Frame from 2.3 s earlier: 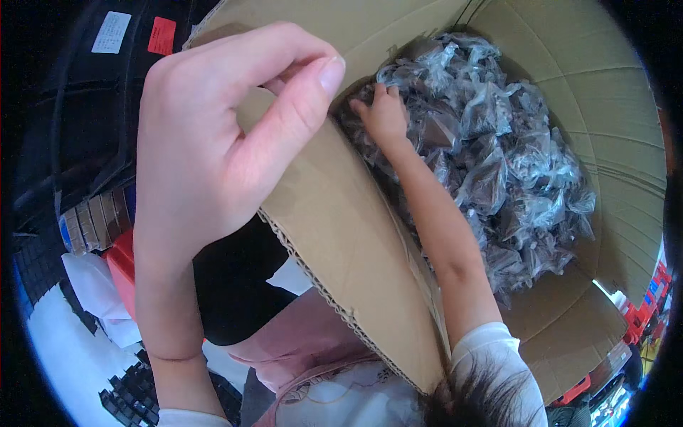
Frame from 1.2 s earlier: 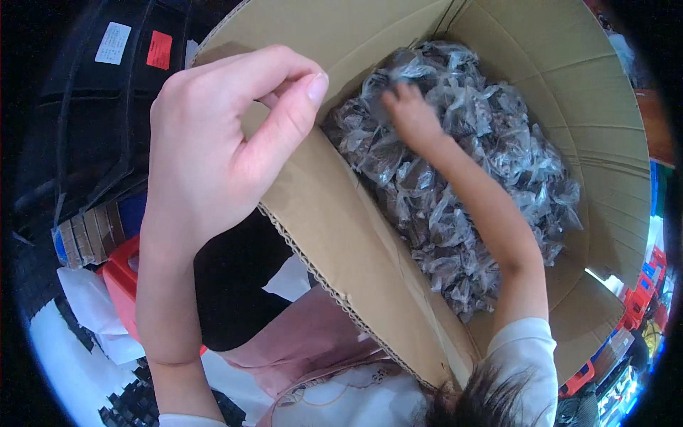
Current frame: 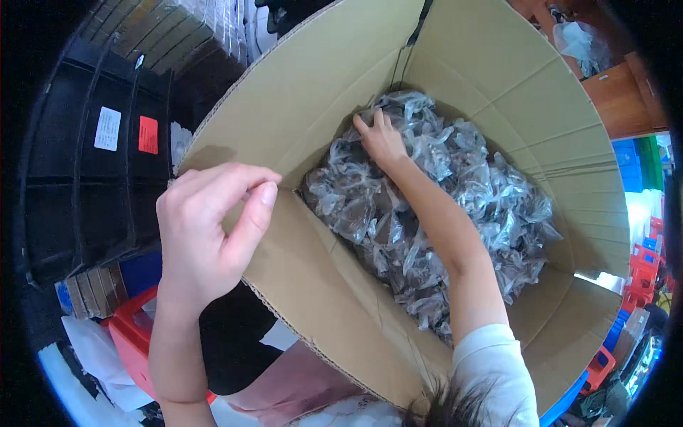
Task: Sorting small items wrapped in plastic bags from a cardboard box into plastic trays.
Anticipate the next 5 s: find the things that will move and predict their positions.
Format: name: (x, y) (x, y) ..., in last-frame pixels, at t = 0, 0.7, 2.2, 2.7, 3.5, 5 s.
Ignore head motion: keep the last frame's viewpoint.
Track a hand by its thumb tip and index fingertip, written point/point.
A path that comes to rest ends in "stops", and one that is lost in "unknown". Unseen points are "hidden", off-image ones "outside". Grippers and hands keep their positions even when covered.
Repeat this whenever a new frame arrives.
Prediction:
small clear bag of dark parts: hidden hidden hidden hidden (411, 116) (417, 84)
left hand: (266, 184)/(264, 182) (267, 185)/(264, 186) (265, 187)/(263, 187) (259, 197)/(259, 195) (268, 200)/(266, 199) (264, 193)/(264, 193)
right hand: (368, 133)/(360, 113) (361, 138)/(368, 113) (387, 113)/(397, 113) (409, 99)/(410, 100) (405, 105)/(406, 91) (407, 99)/(419, 76)

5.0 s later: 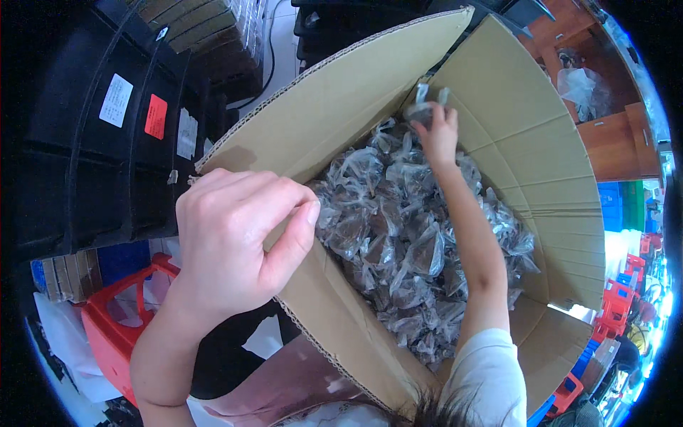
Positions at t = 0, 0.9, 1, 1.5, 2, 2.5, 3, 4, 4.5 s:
small clear bag of dark parts: (424, 112) (416, 118) (421, 119) (401, 130) (395, 130) stops
right hand: (412, 126)/(429, 105) (427, 121)/(427, 117) (428, 125)/(429, 122) (386, 135)/(404, 117) (398, 114)/(409, 109) (408, 117)/(414, 116) (377, 146)/(376, 135) (395, 147)/(401, 136) (386, 144)/(399, 141)

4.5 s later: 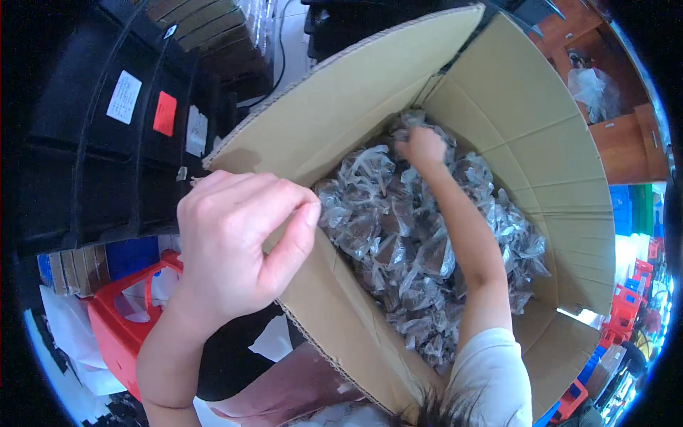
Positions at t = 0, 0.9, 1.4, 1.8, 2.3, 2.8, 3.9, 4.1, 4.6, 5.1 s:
small clear bag of dark parts: hidden (510, 181) (489, 178) (491, 164) (426, 160) (434, 159) hidden hidden hidden hidden
small clear bag of dark parts: hidden hidden hidden hidden hidden hidden (489, 161) (471, 158) (460, 165) hidden
left hand: (310, 209)/(302, 208) (312, 201)/(306, 202) (316, 198)/(311, 197) (317, 202)/(311, 197) (320, 203)/(312, 200) (325, 197)/(321, 193) (316, 199)/(311, 198) stops
right hand: (401, 143)/(414, 140) (395, 161)/(397, 160) (465, 177)/(476, 160) (445, 144)/(450, 126) (404, 152)/(411, 150) (396, 158)/(415, 150) (481, 163)/(496, 159) (471, 155)/(483, 156) (461, 167)/(465, 157) (482, 191)/(481, 193)

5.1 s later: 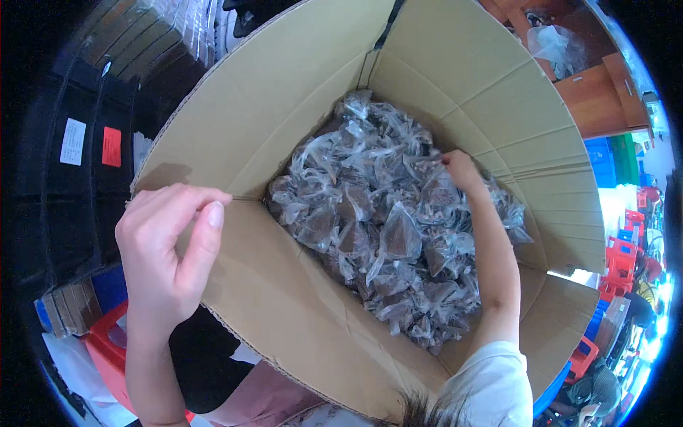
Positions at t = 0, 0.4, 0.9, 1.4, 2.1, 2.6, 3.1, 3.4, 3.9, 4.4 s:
small clear bag of dark parts: hidden hidden hidden hidden hidden hidden (383, 218) (273, 211) (263, 202) (264, 206)
right hand: (442, 160)/(442, 162) (424, 145)/(432, 136) (435, 141)/(432, 134) (418, 145)/(429, 139) (414, 181)/(435, 151) (397, 223)/(411, 197) (389, 232)/(384, 202) (287, 221)/(270, 181) (275, 211)/(267, 195) (335, 199)/(347, 177)

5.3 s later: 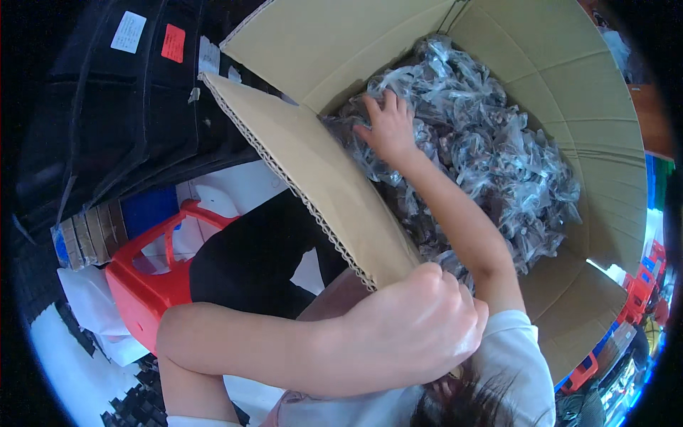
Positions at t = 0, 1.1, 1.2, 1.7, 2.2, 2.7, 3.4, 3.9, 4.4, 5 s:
small clear bag of dark parts: hidden hidden hidden (435, 167) (402, 182) (406, 188) (449, 184) (399, 186) stops
left hand: (446, 326)/(438, 315) (451, 338)/(444, 309) (450, 339)/(442, 311) (433, 348)/(424, 328) (435, 345)/(430, 322) (443, 343)/(432, 322) (459, 342)/(449, 321) (462, 344)/(452, 318) (460, 341)/(453, 315) (450, 340)/(445, 316)
right hand: (366, 119)/(372, 92) (422, 124)/(432, 114) (419, 139)/(429, 125) (423, 171)/(430, 149) (394, 199)/(419, 164) (429, 169)/(452, 152) (450, 185)/(436, 164) (396, 204)/(396, 171) (391, 165)/(398, 163) (399, 141)/(412, 138)

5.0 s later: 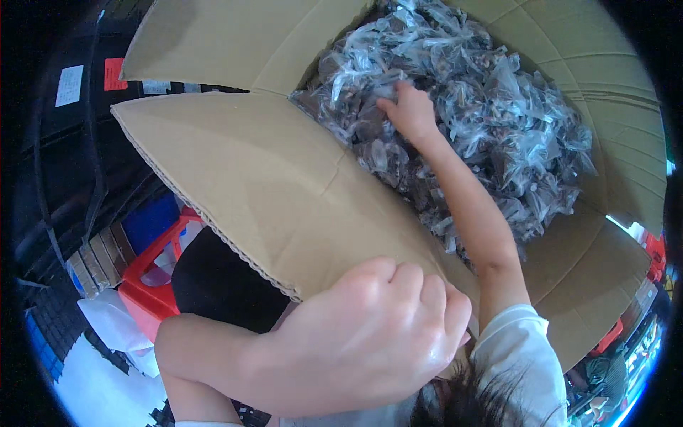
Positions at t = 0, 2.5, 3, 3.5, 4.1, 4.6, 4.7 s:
small clear bag of dark parts: hidden hidden hidden (461, 183) (439, 179) (397, 177) (395, 175)
right hand: (375, 105)/(390, 99) (452, 205)/(457, 176) (476, 177)/(480, 160) (456, 189)/(460, 169) (440, 198)/(456, 165) (400, 194)/(391, 177) (410, 199)/(399, 182)

